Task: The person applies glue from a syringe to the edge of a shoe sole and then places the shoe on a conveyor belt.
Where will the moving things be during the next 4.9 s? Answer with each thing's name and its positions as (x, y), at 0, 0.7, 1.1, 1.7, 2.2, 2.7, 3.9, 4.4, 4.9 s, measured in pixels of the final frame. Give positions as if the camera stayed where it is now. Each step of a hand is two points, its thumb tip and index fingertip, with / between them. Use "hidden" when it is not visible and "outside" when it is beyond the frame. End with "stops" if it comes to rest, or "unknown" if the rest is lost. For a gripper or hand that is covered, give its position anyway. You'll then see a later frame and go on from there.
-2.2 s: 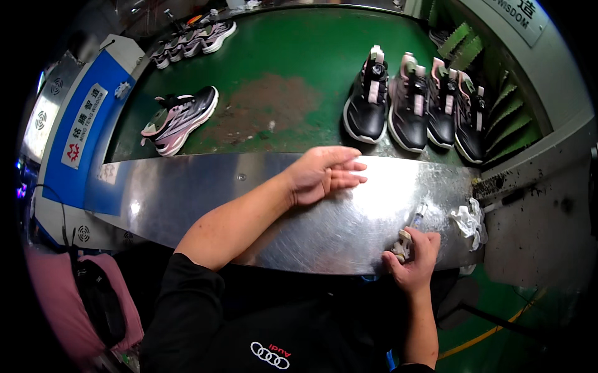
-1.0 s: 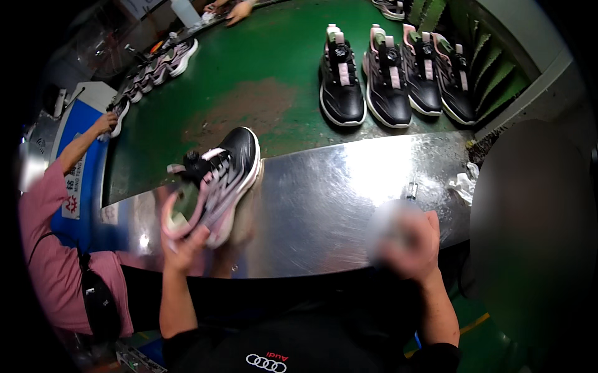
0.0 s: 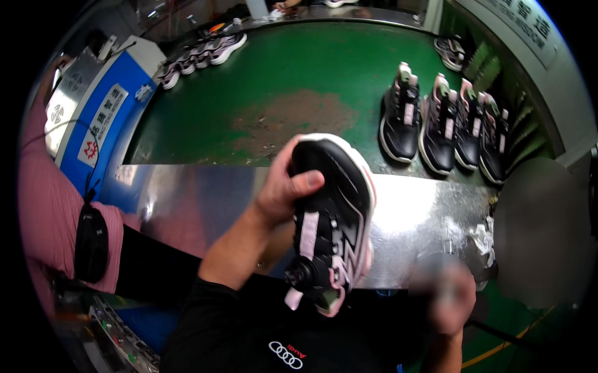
glue syringe with taped grip: hidden (389, 268) (381, 270) (387, 261) (382, 258) (375, 274) (371, 297) (364, 279) (356, 284)
black and pink sneaker: (330, 224) (262, 230) (245, 226) (265, 213) (299, 205) (311, 207) (302, 228) (272, 239) (280, 255)
left hand: (325, 178)/(327, 146) (316, 255)/(319, 193) (314, 268)/(320, 200) (303, 238)/(306, 178) (286, 202)/(300, 156) (280, 172)/(307, 153) (265, 153)/(277, 161) (223, 208)/(231, 201) (228, 266)/(239, 251)
right hand: (431, 312)/(448, 270) (488, 330)/(416, 289) (474, 341)/(407, 292) (458, 341)/(407, 282) (434, 333)/(397, 279) (414, 337)/(384, 291) (391, 353)/(376, 315) (373, 338)/(366, 297) (360, 340)/(358, 301)

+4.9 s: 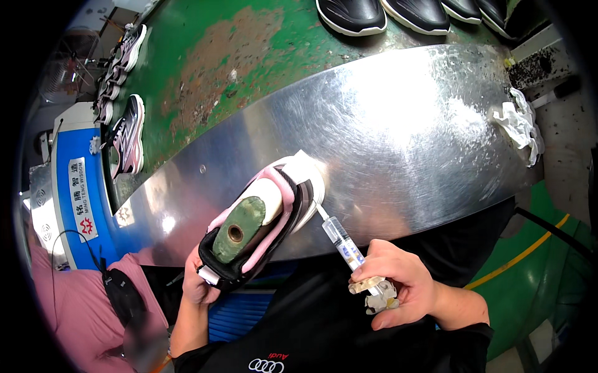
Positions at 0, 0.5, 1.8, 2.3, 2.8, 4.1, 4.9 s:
glue syringe with taped grip: (347, 248) (341, 271) (449, 324) (435, 312) (430, 305) (473, 204) (492, 165)
black and pink sneaker: (260, 222) (271, 219) (332, 208) (326, 195) (327, 189) outside outside
left hand: (209, 265)/(218, 238) (262, 311)/(271, 251) (384, 261)/(399, 231) (388, 256)/(403, 230) (386, 252)/(418, 219) (315, 130)/(338, 130) (339, 168)/(353, 166)
right hand: (367, 328)/(354, 277) (363, 355)/(348, 306) outside/(421, 362) (401, 347)/(407, 339) (400, 330)/(402, 328) (457, 256)/(459, 230) (498, 203)/(495, 196)

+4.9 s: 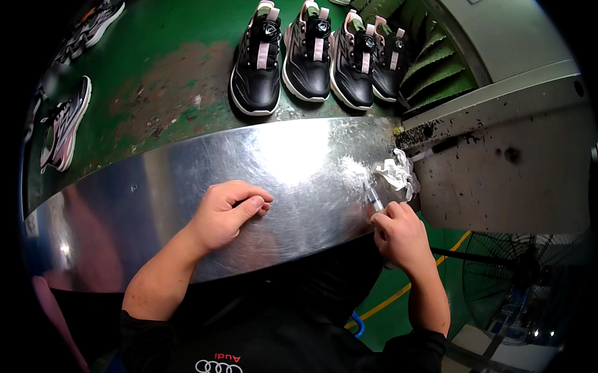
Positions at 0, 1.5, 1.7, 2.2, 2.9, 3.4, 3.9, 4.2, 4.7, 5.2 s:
glue syringe with taped grip: (376, 202) (300, 187) (303, 188) (323, 196) (352, 213) (348, 236) (307, 263) (298, 260) (295, 260) (302, 241)
black and pink sneaker: (65, 125) (75, 114) (82, 114) (168, 201) (159, 192) (190, 224) (200, 246) (204, 251) (199, 246) (183, 236)
left hand: (260, 202)/(269, 201) (74, 128)/(61, 117) (69, 134)/(66, 123) (135, 256)/(105, 204) (131, 124)/(137, 122) (170, 199)/(177, 127) (204, 256)/(190, 172) (208, 263)/(193, 180) (203, 257)/(189, 175) (178, 233)/(177, 149)
right hand: (382, 228)/(379, 223) (283, 236)/(292, 203) (284, 235)/(296, 203) (299, 248)/(316, 210) (338, 269)/(347, 226) (421, 331)/(371, 263) (475, 320)/(360, 298) (465, 317)/(348, 287) (450, 334)/(344, 290) (420, 317)/(338, 262)

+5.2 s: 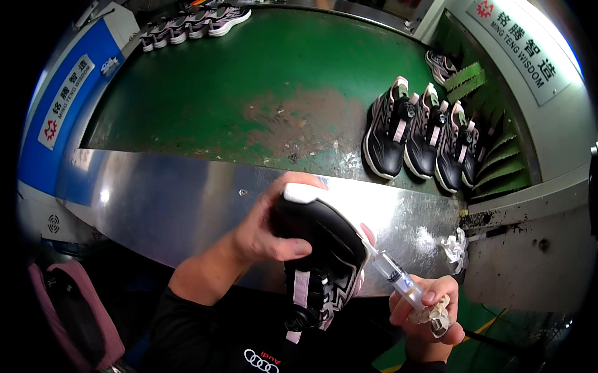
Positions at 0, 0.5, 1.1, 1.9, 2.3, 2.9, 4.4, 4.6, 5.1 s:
glue syringe with taped grip: (401, 281) (385, 278) (373, 292) (367, 310) (365, 308) (356, 293) (358, 338) (376, 350) (407, 359)
black and pink sneaker: (322, 256) (327, 238) (324, 229) (316, 235) (293, 237) (270, 247) (323, 273) (339, 275) (351, 277)
left hand: (304, 252)/(320, 187) (292, 216)/(309, 163) (291, 188)/(313, 158) (273, 160)/(302, 160) (250, 160)/(267, 158) (200, 204)/(214, 194) (273, 340)/(297, 303) (302, 340)/(328, 312) (349, 323)/(365, 310)
right hand: (460, 343)/(422, 298) (431, 344)/(403, 297) (407, 353)/(384, 311) (398, 364)/(381, 329) (387, 359)/(372, 325) (364, 347)/(361, 311) outside/(366, 360) outside outside

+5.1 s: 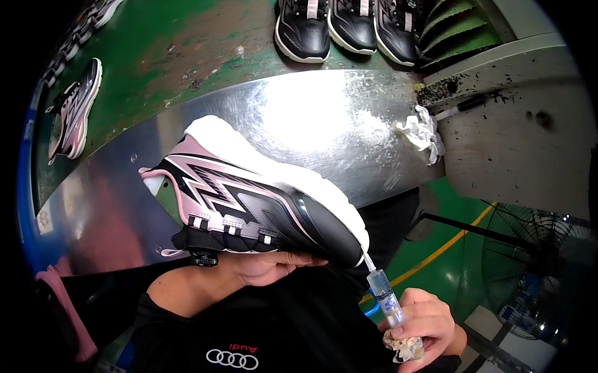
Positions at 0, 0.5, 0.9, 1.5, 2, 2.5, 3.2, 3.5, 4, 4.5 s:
glue syringe with taped grip: (387, 301) (388, 292) (375, 284) (371, 277) (371, 271) (375, 163) (370, 144) (362, 142) (362, 144) (388, 158)
black and pink sneaker: (257, 200) (276, 192) (276, 181) (271, 171) (276, 165) (202, 201) (284, 12) stops
black and pink sneaker: (75, 110) (75, 110) (75, 110) (75, 110) (75, 110) (75, 110) (75, 110) (85, 98) (115, 116) (181, 142)
left hand: (302, 259)/(320, 237) (324, 239)/(336, 215) (327, 233)/(343, 213) (335, 230)/(353, 205) (337, 224)/(356, 200) (195, 295)/(220, 241) (122, 118)/(121, 119) (83, 128)/(73, 119) (93, 151)/(74, 119) (124, 127)/(126, 108)
right hand: outside/(391, 340) (361, 356)/(372, 326) (345, 323)/(355, 310) (341, 304)/(347, 298) (343, 302)/(351, 296) (338, 218)/(362, 184) (335, 190)/(358, 158) (329, 190)/(353, 158) (331, 186)/(353, 157) (362, 198)/(380, 167)

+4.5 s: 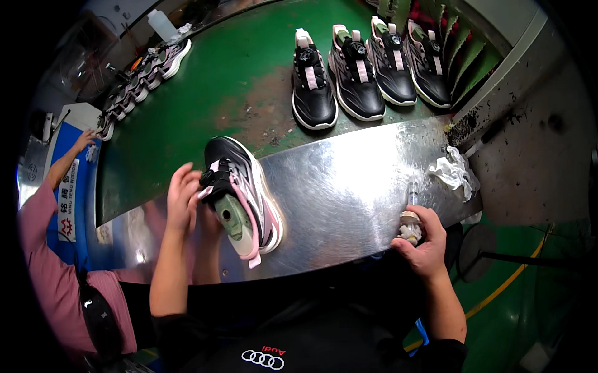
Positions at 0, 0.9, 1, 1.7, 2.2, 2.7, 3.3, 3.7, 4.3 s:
glue syringe with taped grip: (412, 202) (373, 230) (332, 235) (275, 234) (276, 232) (293, 226) (303, 233) (314, 257) (325, 270)
black and pink sneaker: (241, 198) (203, 220) (194, 230) (174, 243) (172, 234) (185, 215) (200, 198) (221, 200) (237, 203)
left hand: (193, 182)/(193, 167) (215, 207)/(218, 152) (217, 224)/(218, 164) (234, 250)/(220, 182) (224, 242)/(216, 177) (206, 220)/(210, 164) (187, 187)/(216, 146) (185, 175)/(213, 153) (182, 161)/(207, 147)
right hand: (391, 240)/(407, 212) (433, 320)/(392, 241) (449, 316)/(362, 260) (403, 300)/(289, 256) (377, 320)/(293, 254) (379, 306)/(308, 245) (364, 298)/(318, 252) (362, 317)/(326, 276) (365, 327)/(336, 288)

